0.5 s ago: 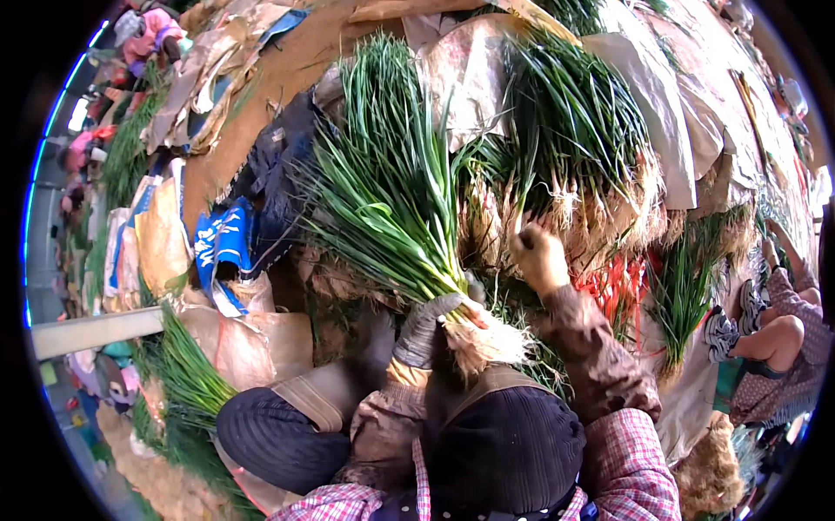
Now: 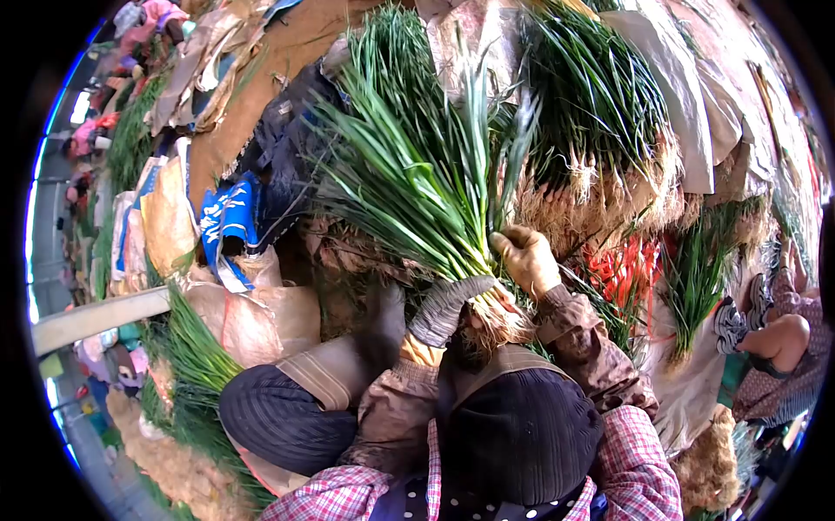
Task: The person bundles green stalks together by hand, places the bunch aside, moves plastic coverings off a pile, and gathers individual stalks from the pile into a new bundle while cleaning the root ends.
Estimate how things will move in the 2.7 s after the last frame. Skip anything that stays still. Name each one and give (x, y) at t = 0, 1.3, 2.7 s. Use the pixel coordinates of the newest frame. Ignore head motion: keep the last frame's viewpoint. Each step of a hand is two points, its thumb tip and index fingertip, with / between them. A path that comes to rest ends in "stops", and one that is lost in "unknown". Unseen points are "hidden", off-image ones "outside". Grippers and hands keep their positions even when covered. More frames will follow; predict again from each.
left hand: (486, 279)/(488, 267) (460, 289)/(484, 307) (486, 280)/(500, 267)
right hand: (495, 237)/(498, 235) (498, 250)/(487, 252) (541, 223)/(548, 224)

